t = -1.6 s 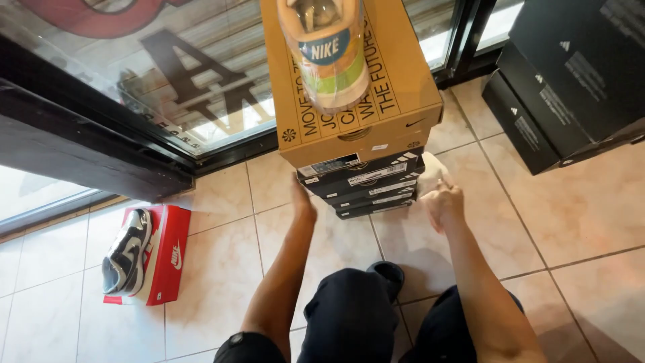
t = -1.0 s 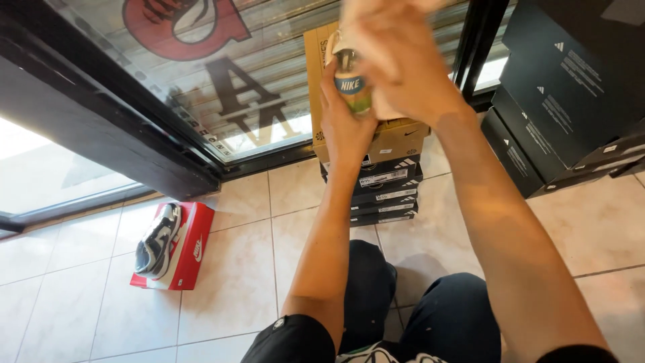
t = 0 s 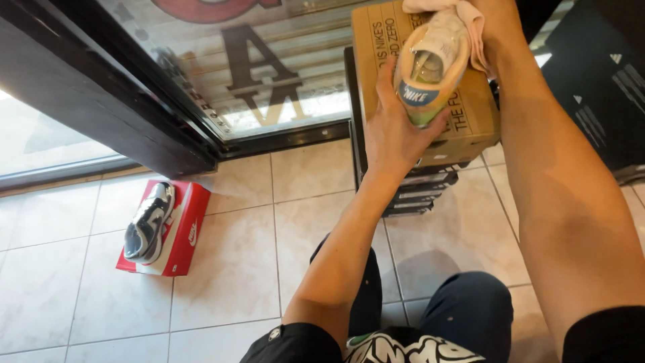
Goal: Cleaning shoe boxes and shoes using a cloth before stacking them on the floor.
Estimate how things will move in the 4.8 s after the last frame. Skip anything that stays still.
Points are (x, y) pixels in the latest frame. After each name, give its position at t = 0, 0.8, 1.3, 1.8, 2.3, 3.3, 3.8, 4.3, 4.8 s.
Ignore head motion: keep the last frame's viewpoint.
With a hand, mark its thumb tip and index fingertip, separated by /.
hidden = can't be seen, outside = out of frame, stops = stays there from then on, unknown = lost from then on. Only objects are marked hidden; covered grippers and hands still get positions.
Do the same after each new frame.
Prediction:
pale pink cloth: (462, 20) (502, 87) (559, 147) (426, 80) (395, 126) (370, 135) (507, 91) (477, 321) (559, 358)
pastel Nike sneaker: (431, 63) (428, 116) (385, 292) (386, 323) stops
brown Nike shoe box: (425, 89) (425, 89) (425, 89) (425, 89) (415, 102) (429, 102) (423, 140) (541, 188) outside
left hand: (446, 114)/(396, 62) (438, 174)/(397, 133) (349, 299)/(360, 255) (369, 198)/(362, 171) (357, 135)/(336, 147) (329, 138)/(342, 135) (330, 147)/(343, 144) (408, 208)/(413, 187) (513, 270)/(509, 218)
right hand: (453, 11)/(449, 22) (497, 111)/(495, 76) (581, 158)/(571, 141) (421, 106)/(422, 86) (392, 157)/(385, 135) (360, 176)/(357, 134) (491, 136)/(486, 108) (550, 300)/(502, 274) (590, 337)/(590, 310)

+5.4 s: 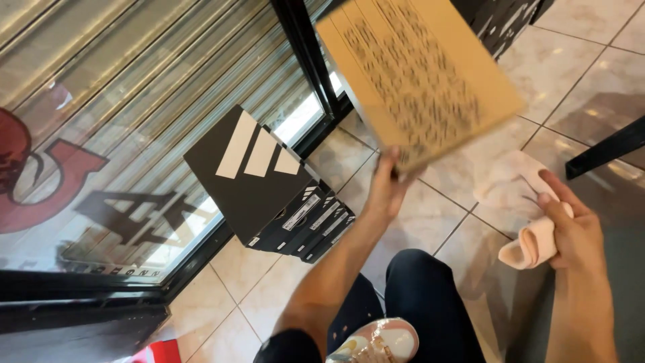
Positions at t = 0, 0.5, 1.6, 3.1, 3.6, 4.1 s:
pale pink cloth: (522, 212) (505, 223) (491, 260) hidden hidden hidden
pastel Nike sneaker: (375, 345) (375, 345) (389, 329) outside outside outside
brown Nike shoe box: (415, 79) outside outside stops
left hand: (397, 153)/(404, 144) (423, 2)/(424, 19) (378, 339)/(369, 310) outside outside outside
right hand: (540, 200)/(540, 179) (518, 215)/(517, 193) (484, 230)/(480, 224) (455, 238)/(483, 253) (462, 248)/(489, 262) (449, 239)/(477, 254)

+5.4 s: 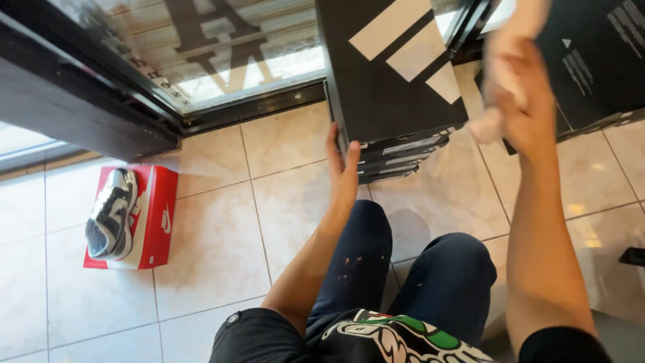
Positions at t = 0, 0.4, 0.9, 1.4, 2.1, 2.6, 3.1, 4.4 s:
pale pink cloth: (507, 66) (416, 58) (426, 19) (361, 106) (363, 93) (452, 207) (448, 239) (453, 201)
black Adidas shoe box: (393, 66) (385, 66) (392, 84) (395, 68) (392, 60) (399, 70) (466, 104) (469, 129)
left hand: (353, 147)/(335, 127) (345, 133)/(330, 117) (331, 138)/(328, 115) (326, 135)/(326, 116) (325, 112)/(323, 110) (354, 117)/(336, 119) (449, 194)/(407, 163) (393, 201)/(378, 149)
right hand: (510, 93)/(516, 57) (410, 88)/(408, 62) (377, 35)/(368, 20) (348, 131)/(332, 97) (363, 105)/(335, 83) (507, 174)/(490, 159) (488, 182)/(459, 181) (480, 161)/(467, 164)

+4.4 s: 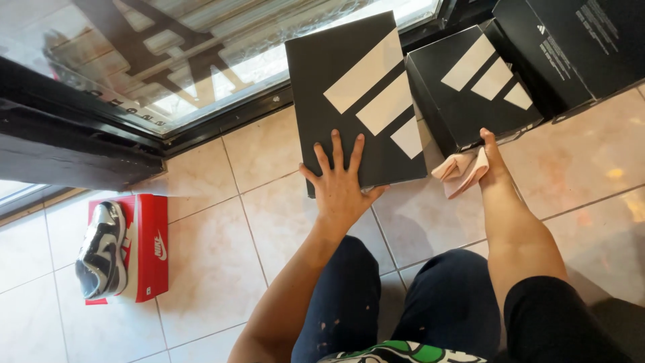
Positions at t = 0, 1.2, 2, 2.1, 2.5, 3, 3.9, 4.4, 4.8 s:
pale pink cloth: (461, 171) (366, 144) (359, 161) (362, 156) (411, 57) (395, 162) (491, 211) (485, 215) (496, 211)
black Adidas shoe box: (355, 106) (382, 91) (384, 90) (381, 88) (377, 98) (387, 94) (534, 46) (522, 45) (506, 68)
left hand: (385, 189)/(362, 136) (357, 168)/(337, 150) (349, 176)/(344, 162) (350, 176)/(343, 161) (345, 171)/(335, 152) (358, 167)/(340, 151) (500, 111)/(458, 101) (507, 112)/(461, 99) (495, 149)/(470, 134)
right hand: (486, 125)/(473, 129) (356, 164)/(336, 152) (353, 178)/(330, 154) (350, 173)/(328, 157) (383, 40)/(395, 6) (408, 182)/(378, 182) (515, 204)/(522, 186) (504, 205)/(508, 186) (511, 207)/(522, 190)

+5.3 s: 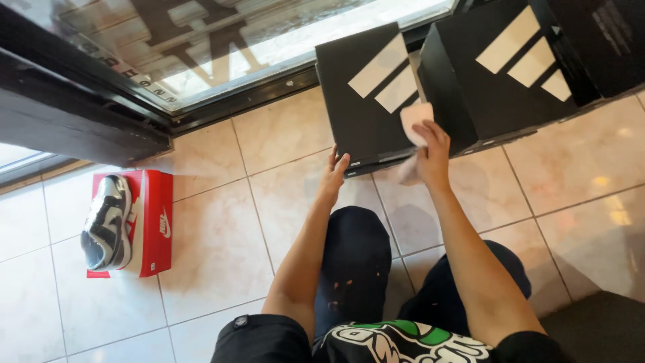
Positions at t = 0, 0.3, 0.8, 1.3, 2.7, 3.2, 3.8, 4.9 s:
pale pink cloth: (415, 131) (374, 152) (402, 68) (328, 132) (459, 175) (454, 181) (455, 195) (406, 138)
black Adidas shoe box: (369, 96) (366, 100) (356, 107) (373, 100) (369, 111) (467, 40) (508, 39) (507, 81)
black Adidas shoe box: (378, 168) (378, 168) (378, 168) (378, 168) (378, 168) (378, 168) (378, 168) (365, 101)
left hand: (349, 155)/(336, 147) (314, 142)/(309, 128) (303, 139)/(299, 138) (304, 143)/(309, 143) (336, 152)/(334, 145) (431, 95)/(405, 94) (491, 82)/(442, 92) (352, 155)/(339, 148)
right hand: (425, 148)/(419, 125) (379, 152)/(365, 143) (374, 81)/(372, 58) (317, 145)/(302, 126) (475, 173)/(483, 150) (465, 177)/(469, 154) (463, 180)/(460, 154) (413, 133)/(423, 119)

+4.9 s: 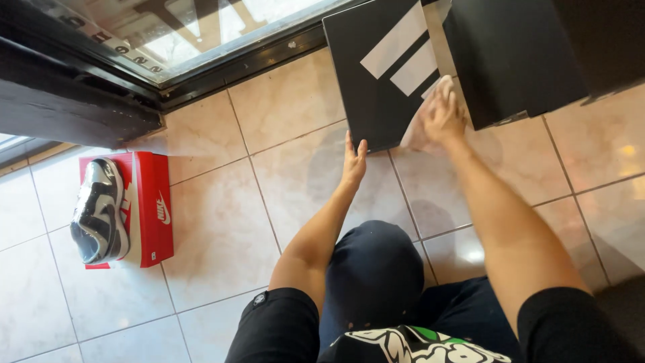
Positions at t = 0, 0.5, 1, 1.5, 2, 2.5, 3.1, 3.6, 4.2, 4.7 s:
pale pink cloth: (428, 116) (363, 148) (419, 80) (319, 116) (330, 106) (422, 72) (417, 156) (470, 140) (433, 164) (437, 168)
black Adidas shoe box: (383, 76) (371, 112) (358, 114) (363, 108) (357, 108) (357, 94) (360, 105) (364, 71) outside outside
left hand: (367, 139)/(352, 129) (300, 146)/(297, 130) (293, 144)/(291, 130) (288, 141)/(283, 133) (287, 141)/(284, 132) (300, 148)/(295, 141) (327, 150)/(330, 153) (326, 146)/(339, 148) outside outside
right hand: (438, 111)/(450, 93) (370, 177)/(356, 168) (394, 95)/(400, 68) (314, 140)/(299, 125) (324, 129)/(323, 102) (392, 91)/(409, 65) (428, 119)/(416, 135) (496, 120)/(479, 123) (438, 142)/(426, 147) (433, 137)/(423, 148)

